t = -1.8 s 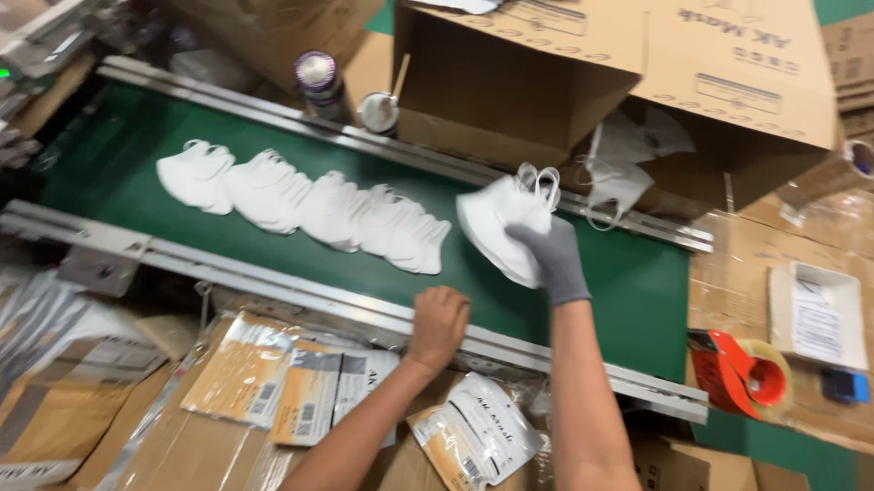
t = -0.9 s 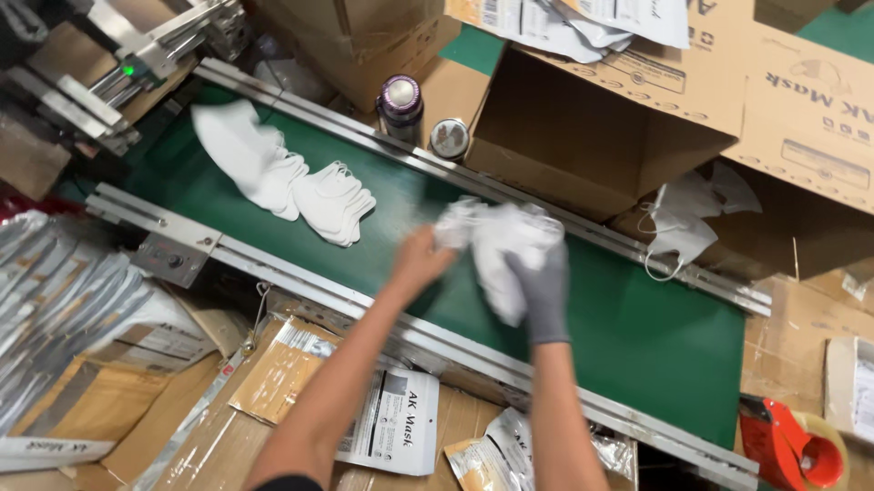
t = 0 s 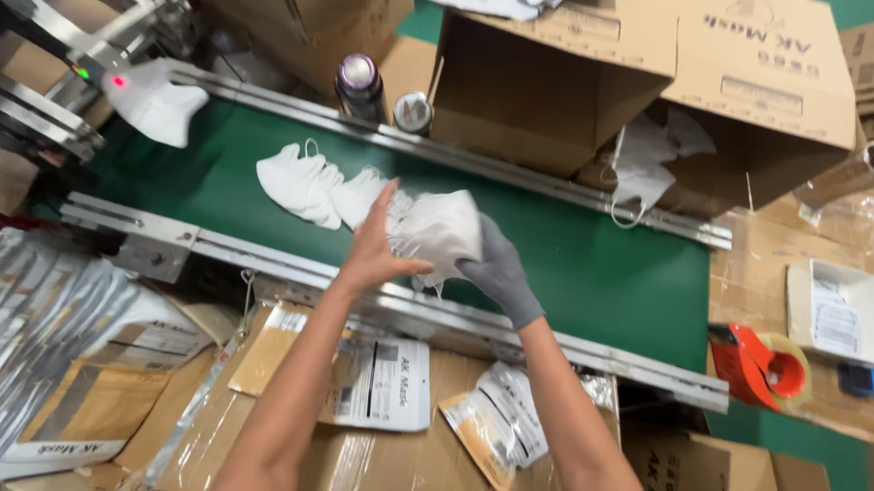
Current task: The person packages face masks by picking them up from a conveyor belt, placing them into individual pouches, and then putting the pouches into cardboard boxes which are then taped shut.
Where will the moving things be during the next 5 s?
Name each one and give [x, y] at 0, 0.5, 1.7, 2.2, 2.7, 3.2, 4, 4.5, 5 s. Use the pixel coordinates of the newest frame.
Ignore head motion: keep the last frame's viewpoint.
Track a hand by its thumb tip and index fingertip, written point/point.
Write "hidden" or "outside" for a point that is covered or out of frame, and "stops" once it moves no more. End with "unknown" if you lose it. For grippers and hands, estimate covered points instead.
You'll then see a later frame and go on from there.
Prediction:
stack of white face masks: [437, 235] [439, 253] [415, 331] [420, 430] [513, 345] [449, 368] [434, 380] [450, 391] [483, 365]
AK Mask pouch: [369, 385] [369, 385] [369, 385] [369, 385] [369, 385] [323, 370] [343, 376] [387, 384] [501, 297]
left hand: [432, 267]/[406, 199] [449, 276]/[432, 236] [393, 330]/[394, 311] [419, 444]/[420, 410] [366, 356]/[354, 353] [372, 360]/[370, 361] [372, 382]/[372, 382] [411, 402]/[406, 393] [487, 386]/[472, 360]
right hand: [455, 265]/[467, 220] [433, 277]/[458, 227] [523, 315]/[518, 311] [426, 460]/[430, 399] [489, 378]/[496, 347] [462, 379]/[459, 361] [444, 377]/[436, 362] [461, 390]/[458, 384] [493, 390]/[505, 371]

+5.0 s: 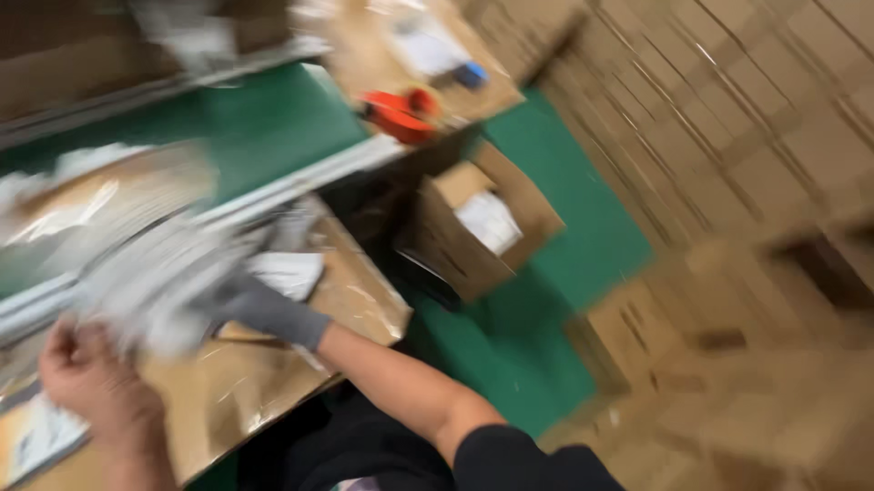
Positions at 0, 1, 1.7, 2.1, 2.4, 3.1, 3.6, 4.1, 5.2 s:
stack of white face masks: [109, 197] [109, 197] [109, 197] [109, 197] [216, 168] [95, 211] [169, 185] [111, 252] [158, 273]
AK Mask pouch: [137, 239] [215, 389] [245, 344] [318, 327] stops
AK Mask pouch: [41, 430] [41, 430] [41, 430] [41, 430] [41, 430] [41, 430] [41, 430] [41, 430] [87, 457]
left hand: [122, 318]/[98, 314] [342, 306]/[329, 305] [174, 352]/[184, 363] [151, 347]/[150, 341] [123, 261]/[102, 250] [149, 259]/[146, 251] outside [41, 312]/outside [135, 413]/[128, 425]
right hand: [205, 307]/[201, 285] [198, 367]/[198, 361] [270, 356]/[272, 327] [266, 218]/[284, 193] [178, 177]/[215, 155] [12, 211]/[31, 189] [77, 199]/[80, 165] [26, 276]/outside [75, 312]/[74, 292]

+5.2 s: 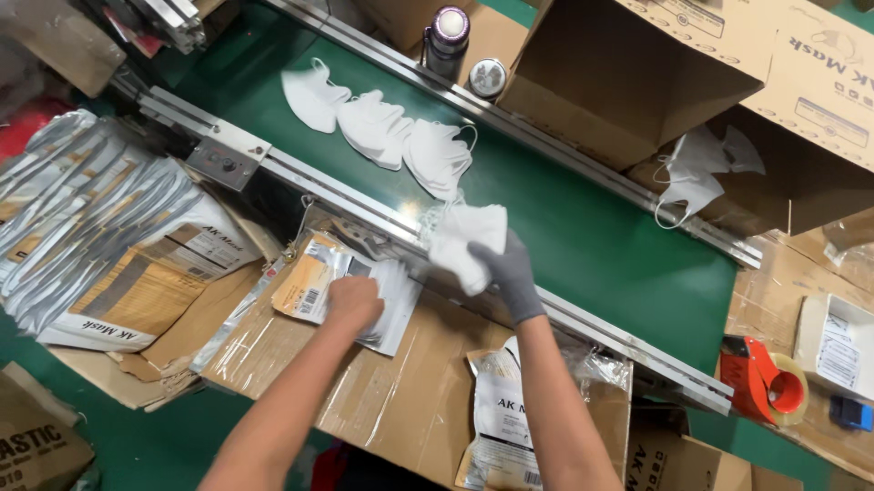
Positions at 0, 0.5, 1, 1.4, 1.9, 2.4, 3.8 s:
stack of white face masks: [466, 243] [410, 263] [468, 299] [464, 342] [516, 350] hidden hidden
AK Mask pouch: [505, 430] [505, 430] [505, 430] [505, 430] [505, 430] [505, 430] [508, 397]
AK Mask pouch: [341, 291] [346, 279] [375, 290] [425, 335] [550, 328] [526, 371] [628, 376]
left hand: [381, 303]/[367, 300] [384, 283]/[382, 283] [398, 289]/[394, 287] [436, 332]/[430, 319] [510, 365]/[497, 353] [489, 362]/[485, 331] [489, 394]/[477, 377]
right hand: [469, 250]/[473, 235] [437, 267]/[432, 258] [474, 296]/[484, 285] [480, 334]/[471, 326] [517, 356]/[527, 330] [500, 348]/[511, 326] [641, 368]/[634, 346]

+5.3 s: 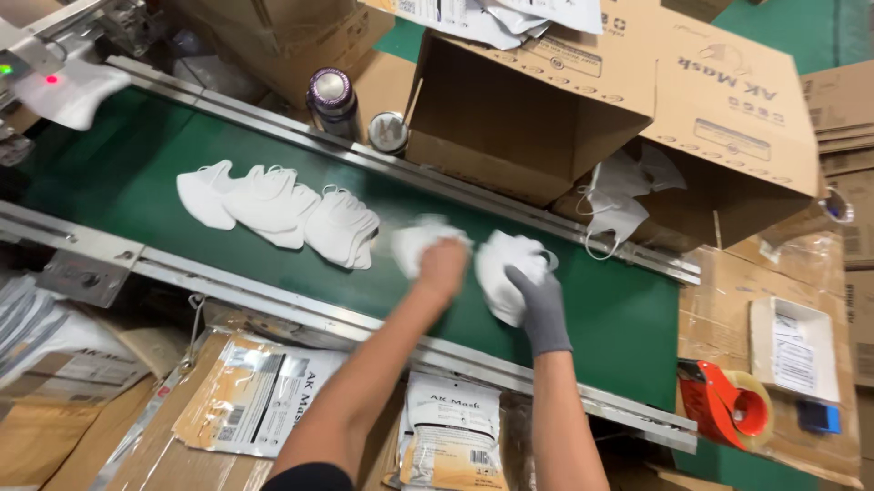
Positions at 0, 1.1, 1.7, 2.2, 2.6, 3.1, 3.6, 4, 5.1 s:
stack of white face masks: [511, 273] [310, 238] [316, 275] [355, 261] [361, 256] [378, 293] [370, 368] [331, 421] hidden
AK Mask pouch: [257, 397] [257, 397] [257, 397] [257, 397] [257, 397] [257, 397] [265, 392] [259, 413] [414, 432]
left hand: [459, 260]/[457, 258] [353, 247]/[345, 237] [317, 285]/[318, 248] [382, 268]/[371, 248] [374, 266]/[365, 243] [371, 314]/[356, 283] [329, 384]/[326, 381] [330, 410]/[329, 397] [392, 438]/[379, 405]
right hand: [513, 273]/[517, 261] [387, 245]/[385, 229] [395, 287]/[382, 247] [392, 296]/[391, 271] [385, 285]/[388, 246] [393, 291]/[401, 254] [408, 339]/[416, 310] [379, 393]/[370, 383] [421, 433]/[418, 412]

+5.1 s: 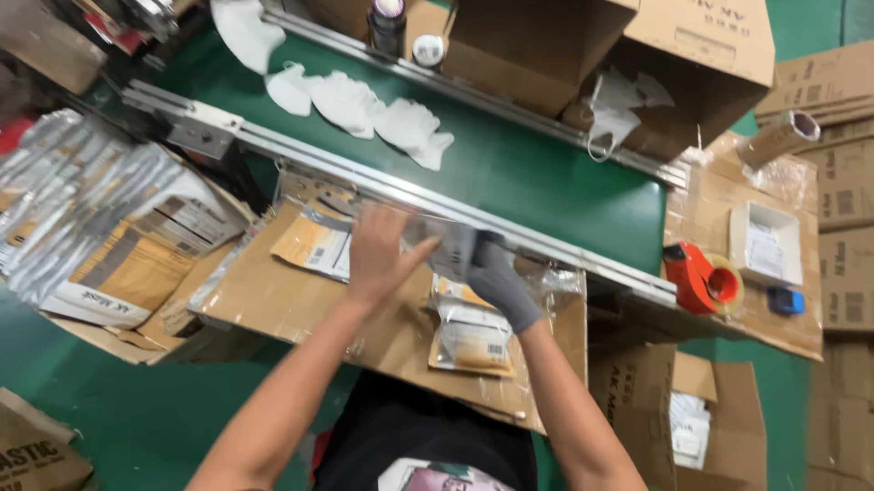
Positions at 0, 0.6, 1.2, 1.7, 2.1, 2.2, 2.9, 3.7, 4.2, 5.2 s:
AK Mask pouch: [444, 248] [463, 271] [500, 309] hidden hidden hidden hidden hidden [457, 315] [457, 315]
small AK Mask cardboard box: [679, 419] [679, 419] [679, 419] [679, 419] [580, 410] [584, 412] [560, 424] [585, 446] stops
orange tape dispenser: [701, 278] [701, 278] [701, 278] [701, 278] [701, 278] [701, 278] [701, 278] [701, 278] [701, 278] [716, 308]
left hand: [428, 254]/[418, 239] [446, 231]/[440, 233] [457, 383]/[477, 332] [595, 409]/[606, 381] [606, 440]/[586, 385] [609, 440]/[589, 384] [609, 423]/[616, 398] [621, 442]/[635, 419] [614, 352]/[601, 332] [636, 313]/[639, 281]
right hand: [447, 267]/[445, 254] [453, 248]/[449, 243] [527, 322]/[542, 315] outside [602, 400]/[610, 384] [612, 400]/[618, 384] [604, 461]/[610, 446] [722, 458]/[710, 447] [610, 450]/[624, 432] [605, 453]/[619, 436]

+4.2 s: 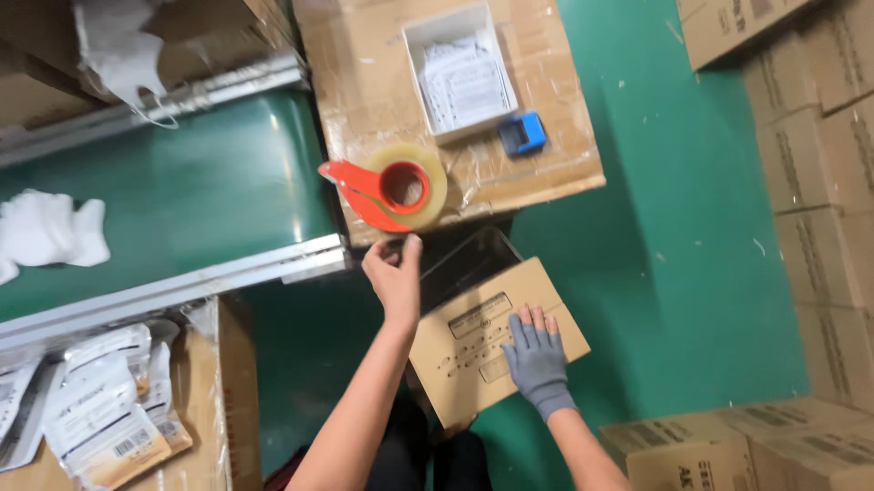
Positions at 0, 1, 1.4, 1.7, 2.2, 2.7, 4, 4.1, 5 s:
orange tape dispenser: [388, 188] [394, 177] [424, 232] [473, 372] [467, 394] [502, 386] [498, 369] [472, 395] [389, 391]
left hand: [426, 251]/[402, 237] [398, 201]/[359, 164] [419, 245]/[412, 239] [464, 365]/[454, 373] [462, 398]/[448, 386] [510, 384]/[476, 380] [541, 363]/[523, 376] [500, 385]/[473, 388] [423, 367]/[408, 378]
right hand: [506, 344]/[516, 313] [503, 349]/[514, 319] [500, 349]/[511, 319] [507, 345]/[514, 319] [530, 368]/[513, 372] [593, 318]/[591, 317] [453, 321]/[447, 312] [452, 316]/[449, 311] [450, 325]/[447, 297]

